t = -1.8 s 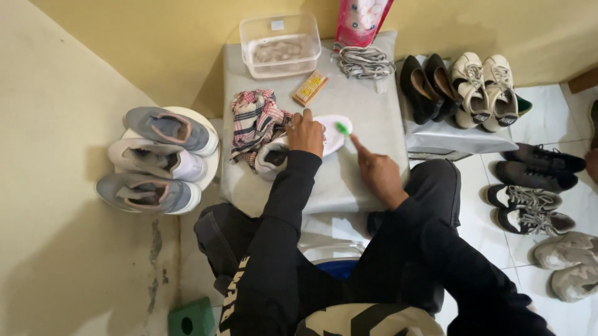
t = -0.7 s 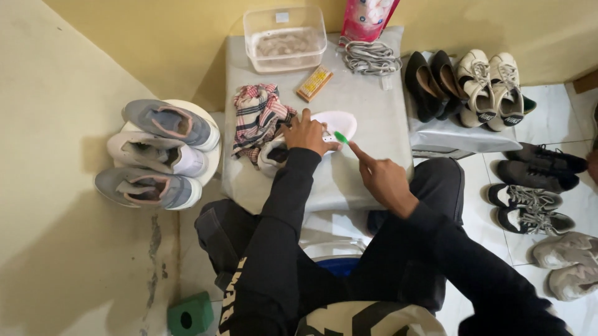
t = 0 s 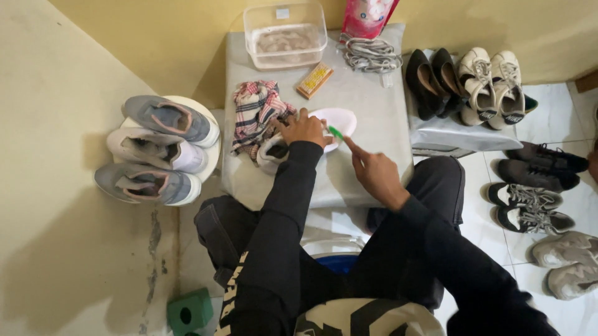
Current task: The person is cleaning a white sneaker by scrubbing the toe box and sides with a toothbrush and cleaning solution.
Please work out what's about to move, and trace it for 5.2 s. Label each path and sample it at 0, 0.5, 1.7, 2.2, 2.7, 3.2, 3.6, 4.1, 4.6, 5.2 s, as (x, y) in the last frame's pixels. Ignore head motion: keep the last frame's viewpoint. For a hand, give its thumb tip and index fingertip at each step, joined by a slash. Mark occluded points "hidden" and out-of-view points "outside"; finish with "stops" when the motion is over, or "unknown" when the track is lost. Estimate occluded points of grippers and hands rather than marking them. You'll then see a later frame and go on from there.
green toothbrush: (347, 140) (342, 135) (342, 137) (347, 139) (348, 141) (349, 138) (350, 124) (356, 126) (352, 131) (354, 137)
right hand: (355, 157)/(343, 140) (351, 151)/(340, 134) (353, 153)/(339, 133) (357, 155)/(344, 134) (358, 157)/(346, 137) (358, 155)/(347, 135) (359, 142)/(348, 120) (364, 145)/(354, 124) (361, 150)/(352, 131) (361, 154)/(352, 136)

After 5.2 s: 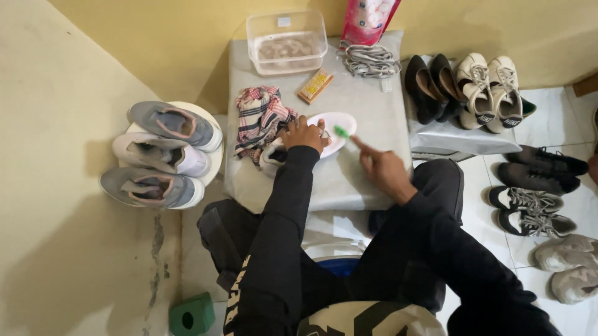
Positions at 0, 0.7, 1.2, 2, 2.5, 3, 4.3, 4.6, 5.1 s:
white sneaker with blue logo: (315, 141) (315, 141) (314, 138) (325, 136) (312, 128) (312, 127) (311, 128) (316, 127) (326, 135)
green toothbrush: (354, 140) (359, 142) (367, 137) (343, 127) (339, 127) (332, 146) (326, 130) (346, 63) (309, 44)
left hand: (329, 137)/(316, 133) (331, 138)/(315, 131) (301, 165)/(287, 138) (319, 146)/(308, 137) (296, 131)/(290, 132) (295, 131)/(291, 144) (293, 130)/(291, 141) (297, 130)/(293, 136) (316, 136)/(306, 143)
right hand: (362, 157)/(352, 139) (368, 159)/(359, 139) (371, 149)/(376, 148) (354, 142)/(345, 115) (353, 141)/(341, 127) (354, 157)/(334, 146) (343, 141)/(328, 130) (354, 74)/(350, 55) (317, 40)/(320, 40)

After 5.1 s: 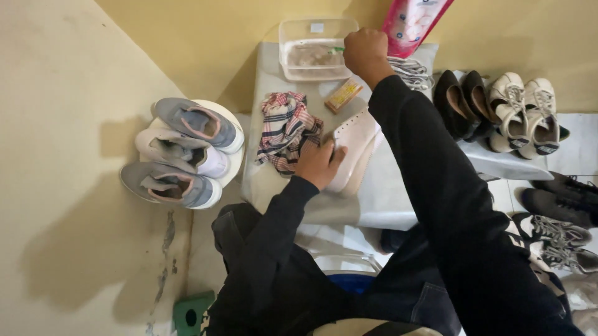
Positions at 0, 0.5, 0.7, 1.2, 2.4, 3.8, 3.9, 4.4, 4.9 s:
green toothbrush: (344, 50) (339, 48) (355, 58) (366, 64) (375, 132) (381, 136) (389, 128) (407, 121) (390, 137)
left hand: (345, 148)/(332, 154) (348, 158)/(352, 145) (338, 169)/(351, 161) (347, 156)/(349, 152) (349, 161)/(350, 161) stops
right hand: (353, 47)/(356, 48) (341, 46)/(342, 46) (359, 57)/(357, 55) (372, 70)/(367, 57) (388, 141)/(377, 135) (397, 145)/(383, 135) (404, 142)/(394, 131) (418, 133)/(407, 123) (403, 154)/(392, 140)

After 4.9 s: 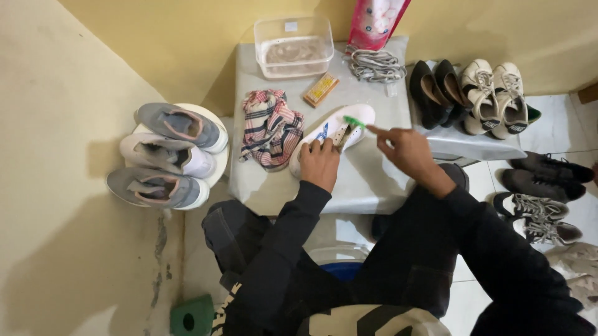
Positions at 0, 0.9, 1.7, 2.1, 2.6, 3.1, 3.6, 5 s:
white sneaker with blue logo: (334, 135) (330, 141) (340, 146) (342, 149) stops
green toothbrush: (366, 127) (378, 120) (359, 114) (362, 111) (363, 109) (362, 118) (360, 119) (373, 121)
plaid cloth: (271, 128) (274, 123) (328, 130) (334, 108) (328, 113) (329, 156) (319, 138) (302, 117)
yellow wooden shoe brush: (320, 90) (320, 90) (320, 90) (334, 74) stops
left hand: (331, 152)/(330, 156) (281, 142)/(270, 119) (334, 141)/(329, 122) (332, 118)/(338, 99) (334, 135)/(338, 113) (335, 167)/(330, 146) (321, 148)/(321, 121) (297, 118)/(292, 102)
right hand: (380, 142)/(369, 130) (350, 125)/(367, 139) (353, 147)/(358, 139) (359, 155)/(361, 138) (358, 154)/(360, 141) (355, 158)/(358, 145) (354, 156)/(358, 146) (375, 138)/(381, 142)

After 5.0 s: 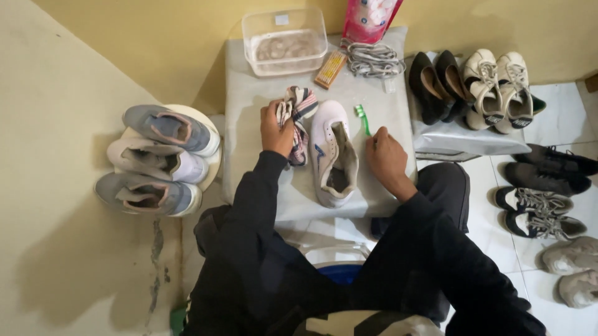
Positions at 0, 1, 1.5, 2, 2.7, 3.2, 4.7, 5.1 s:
white sneaker with blue logo: (334, 153) (335, 154) (328, 157) (311, 142) (308, 149) (307, 149) (306, 144) (308, 148)
green toothbrush: (366, 127) (334, 162) stops
plaid cloth: (293, 119) (348, 84) (343, 98) (353, 160) (303, 91) (310, 75) (278, 158) (283, 95)
left hand: (288, 120)/(283, 103) (339, 173)/(316, 120) (315, 154)/(299, 129) (300, 147)/(293, 129) (299, 146)/(293, 131) (283, 120)/(273, 105) (294, 171)/(289, 154) (295, 108)/(289, 93)
right hand: (371, 139)/(378, 143) (334, 91)/(333, 71) (328, 112)/(333, 71) (334, 166)/(336, 140) (285, 105)/(284, 70) (294, 83)/(301, 77) (319, 154)/(318, 122) (312, 132)/(333, 80)

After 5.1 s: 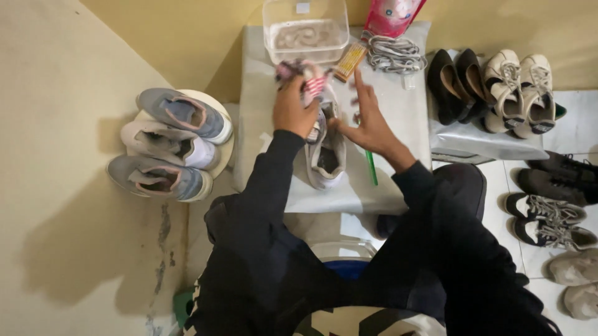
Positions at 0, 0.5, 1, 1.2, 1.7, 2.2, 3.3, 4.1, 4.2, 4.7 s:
green toothbrush: (370, 161) (370, 161) (370, 161) (370, 161) (370, 161) (370, 161) (369, 107) (320, 31) (323, 27) (335, 32)
plaid cloth: (303, 84) (330, 77) (342, 121) (349, 143) (353, 151) (334, 79) (265, 129) stops
left hand: (314, 99)/(309, 83) (336, 139)/(303, 94) (309, 136)/(304, 116) (308, 137)/(303, 117) (308, 136)/(308, 111) (341, 131)/(296, 92) (328, 131)/(301, 111) (318, 133)/(306, 120) (312, 122)/(303, 115) (322, 131)/(319, 139)
right hand: (332, 123)/(357, 71) (338, 82)/(340, 62) (345, 123)/(348, 132) (348, 143)/(349, 152) (349, 150)/(345, 155) (340, 82)/(338, 72) (371, 119)/(373, 117) (332, 28)/(335, 34) (335, 25)/(335, 30) (344, 35)/(339, 28)

